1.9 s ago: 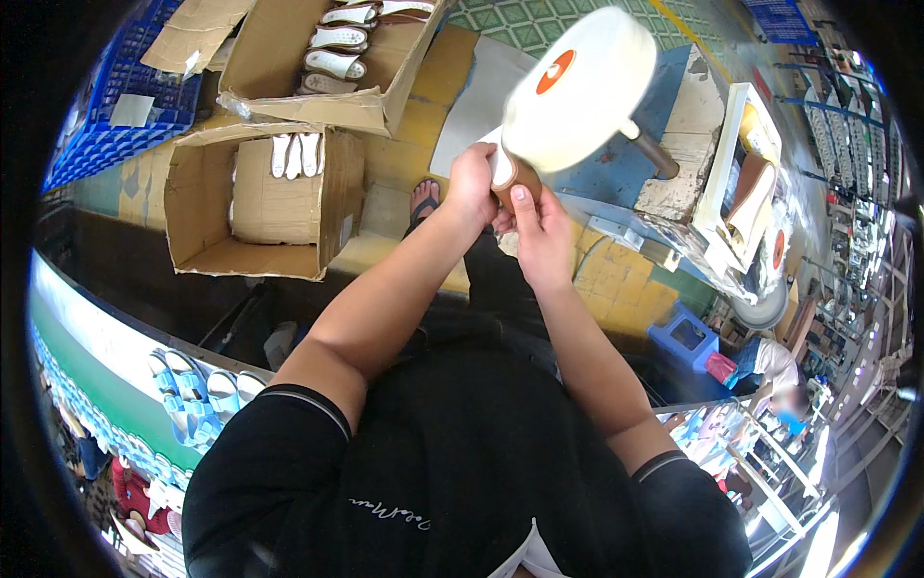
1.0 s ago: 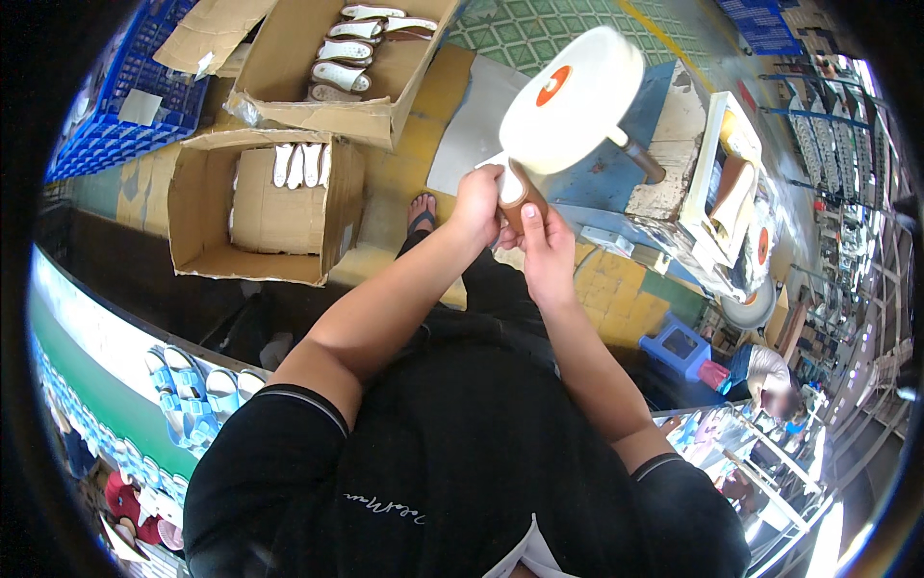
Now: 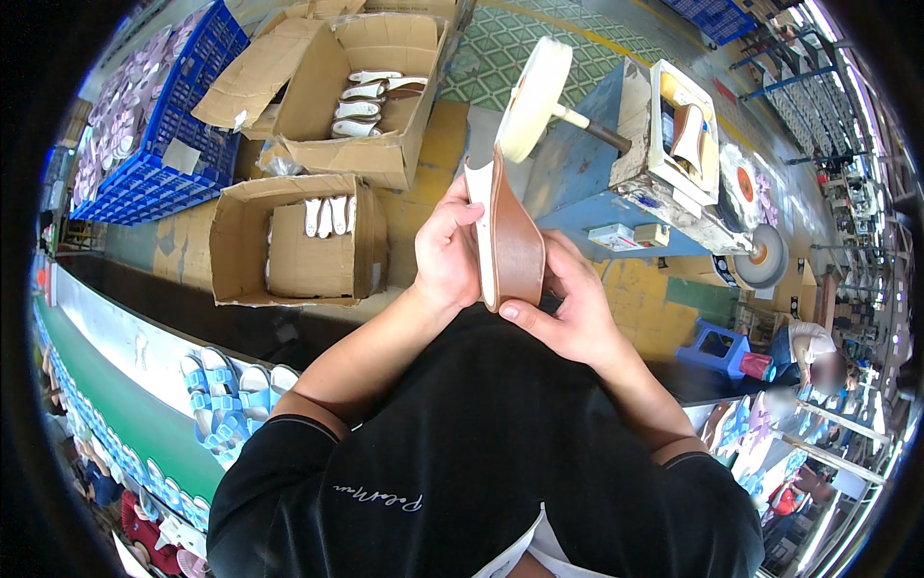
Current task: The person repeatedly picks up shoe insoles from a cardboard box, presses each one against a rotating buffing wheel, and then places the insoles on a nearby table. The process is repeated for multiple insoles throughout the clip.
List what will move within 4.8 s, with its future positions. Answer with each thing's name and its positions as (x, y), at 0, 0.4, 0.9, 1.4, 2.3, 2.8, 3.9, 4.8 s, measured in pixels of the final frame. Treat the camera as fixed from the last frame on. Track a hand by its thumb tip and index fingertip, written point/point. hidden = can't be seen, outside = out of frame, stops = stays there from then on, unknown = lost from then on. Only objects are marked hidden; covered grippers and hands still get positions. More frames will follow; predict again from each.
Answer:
brown and white wedge insole: (505, 236) (517, 258) (532, 307) (549, 246) (498, 185) (505, 175) (516, 207) (527, 233)
left hand: (466, 202)/(490, 176) (510, 219)/(544, 195) (548, 232)/(573, 261) (539, 287)/(540, 230) (494, 178)/(475, 169) (497, 171)/(478, 163) (493, 217)/(494, 184) (508, 252)/(493, 216)
right hand: (503, 308)/(513, 245) (578, 246)/(579, 204) (584, 274)/(575, 261) (600, 235)/(596, 224) (517, 183)/(520, 182) (522, 167)/(526, 170) (536, 206)/(543, 175) (550, 229)/(565, 177)

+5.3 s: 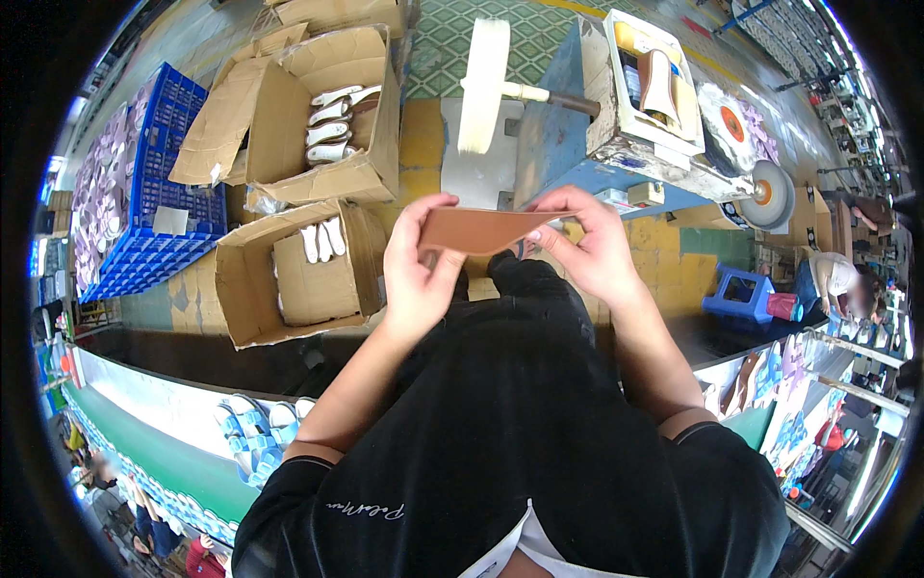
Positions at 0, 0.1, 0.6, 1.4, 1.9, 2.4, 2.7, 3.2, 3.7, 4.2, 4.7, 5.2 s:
brown and white wedge insole: (488, 230) (480, 218) (472, 185) (464, 171) (457, 187) (484, 252) (476, 245) (485, 222) (474, 172) (491, 189) (490, 176) (494, 170)
left hand: (467, 242)/(445, 199) (460, 223)/(436, 181) (429, 165)/(448, 169) (414, 137)/(428, 147) (416, 164)/(423, 170) (486, 238)/(507, 235) (481, 226)/(481, 215) (461, 217)/(462, 206) (454, 169)/(455, 161) (474, 182)/(483, 178) (473, 179)/(487, 177) (479, 166)/(490, 165)
right hand: (532, 229)/(536, 212) (520, 236)/(526, 224) (487, 190)/(497, 186) (466, 169)/(469, 158) (487, 207)/(491, 205) (499, 219)/(490, 196) (494, 246)/(493, 225) (505, 227)/(492, 232) (485, 171)/(479, 182) (485, 190)/(486, 196) (481, 180)/(487, 178) (488, 174)/(491, 170)

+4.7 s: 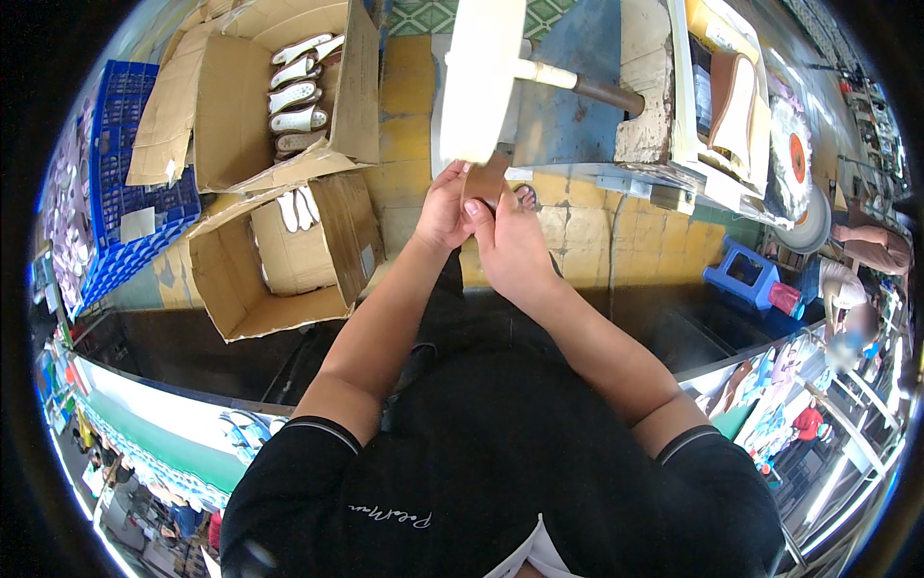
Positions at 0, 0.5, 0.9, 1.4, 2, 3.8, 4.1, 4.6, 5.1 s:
left hand: (465, 170)/(482, 164) (473, 158)/(487, 155) (454, 164)/(478, 157) (465, 154)/(484, 146) (479, 151)/(496, 143) (471, 174)/(483, 164) (466, 175)/(482, 165) (469, 167)/(486, 162) (470, 176)/(483, 166)
right hand: (474, 201)/(482, 191) (482, 188)/(487, 175) (472, 203)/(489, 183) (467, 194)/(501, 165) (473, 188)/(502, 161) (483, 201)/(496, 198) stops

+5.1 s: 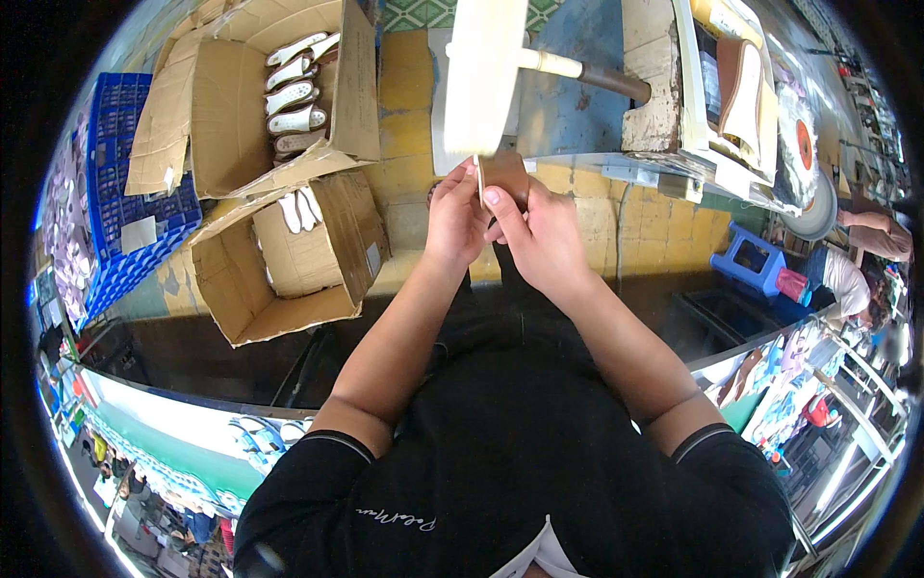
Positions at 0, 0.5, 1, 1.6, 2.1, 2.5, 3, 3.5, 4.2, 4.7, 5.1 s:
brown and white wedge insole: (502, 179) (510, 178) (513, 176) (529, 230) (522, 297) (516, 304) (504, 309) (491, 338) (508, 341) (542, 399) (547, 427)
left hand: (475, 170)/(488, 159) (472, 158)/(490, 158) (479, 162)/(493, 156) (489, 215)/(498, 196) (476, 283)/(466, 256) (469, 294)/(454, 262) (452, 291)/(440, 257) (436, 335)/(399, 313) (488, 362)/(439, 287) (509, 410)/(458, 337) (503, 478)/(439, 292)
right hand: (488, 193)/(497, 193) (499, 189)/(501, 195) (509, 186)/(509, 194) (544, 279)/(540, 257) (552, 359)/(540, 286) (549, 369)/(537, 286) (537, 372)/(525, 296) (521, 379)/(505, 297) (574, 370)/(534, 327) (567, 437)/(554, 380) (557, 452)/(565, 427)

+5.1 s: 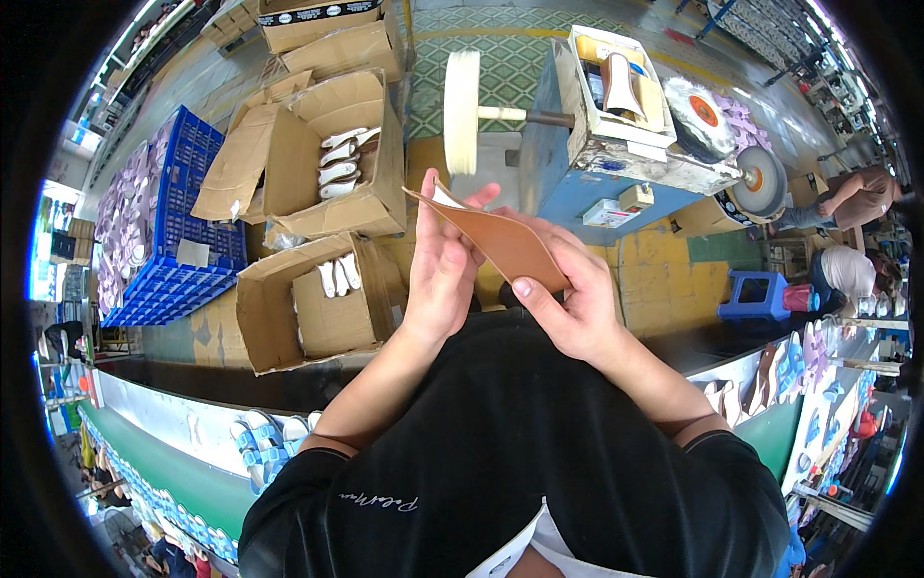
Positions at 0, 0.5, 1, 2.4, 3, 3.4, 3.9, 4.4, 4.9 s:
brown and white wedge insole: (500, 241) (487, 206) (473, 222) (468, 241) (464, 238) (465, 243) (468, 235) (450, 263) (457, 259)
brown and white wedge insole: (621, 85) (621, 85) (618, 79) (469, 237) (462, 252) (467, 253) (474, 229) (462, 253) (465, 249)
thin yellow rubber band: hidden hidden hidden hidden hidden hidden (518, 193) (482, 239) (464, 271)
left hand: (461, 249)/(431, 168) (485, 230)/(491, 204) (463, 226)/(485, 222) (472, 232)/(473, 221) (468, 254)/(468, 239) (472, 260)/(474, 244) (488, 226)/(473, 207) (485, 249)/(471, 228) (477, 275)/(463, 234)
right hand: (518, 281)/(512, 236) (498, 271)/(503, 219) (599, 88)/(641, 83) (488, 270)/(512, 255) (637, 97)/(637, 93) (636, 85)/(639, 82) (539, 177)/(534, 172) (486, 239)/(488, 236) (476, 239)/(460, 258)

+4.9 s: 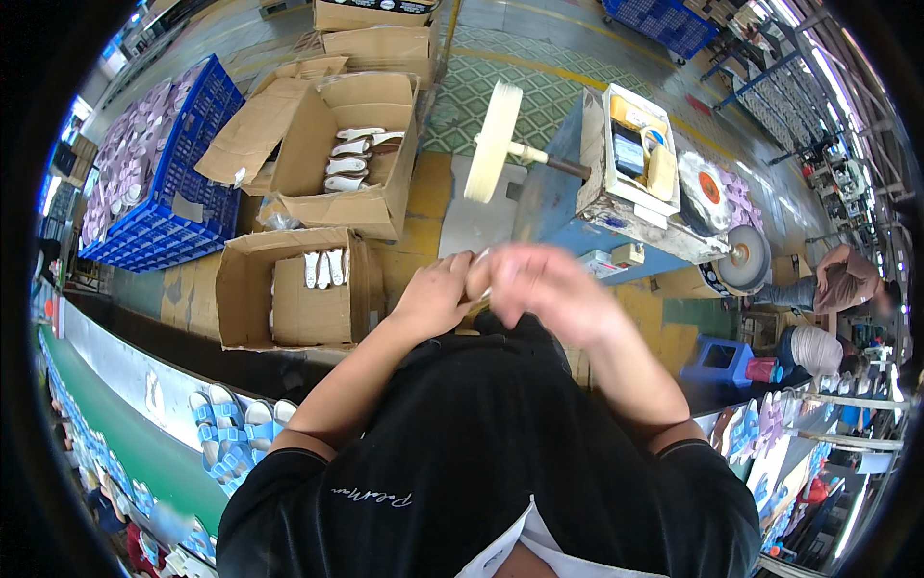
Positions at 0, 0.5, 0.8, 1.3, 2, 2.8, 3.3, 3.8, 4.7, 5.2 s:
brown and white wedge insole: (474, 283) (455, 304) (419, 292) (308, 295) (293, 265) (283, 264) hidden hidden hidden hidden
brown and white wedge insole: (476, 275) (457, 293) (422, 287) (305, 290) (292, 264) (282, 262) hidden hidden hidden hidden
brown and white wedge insole: hidden hidden hidden hidden hidden hidden (670, 461) (659, 460) (622, 470) (622, 463)
left hand: (474, 299)/(469, 258) (444, 317)/(454, 266) (426, 292)/(408, 257) (310, 292)/(312, 295) (296, 273)/(291, 272) (343, 285)/(339, 291) (438, 293)/(438, 292) (472, 304)/(475, 290) (463, 319)/(466, 305) (449, 320)/(454, 307)
right hand: (500, 270)/(476, 283) (509, 262)/(506, 264) (535, 259)/(516, 265) (544, 321)/(540, 328) (485, 327)/(491, 333) (506, 315)/(504, 321) (614, 396)/(620, 390) (642, 478)/(662, 479) (601, 488)/(629, 479) (600, 477)/(625, 476)

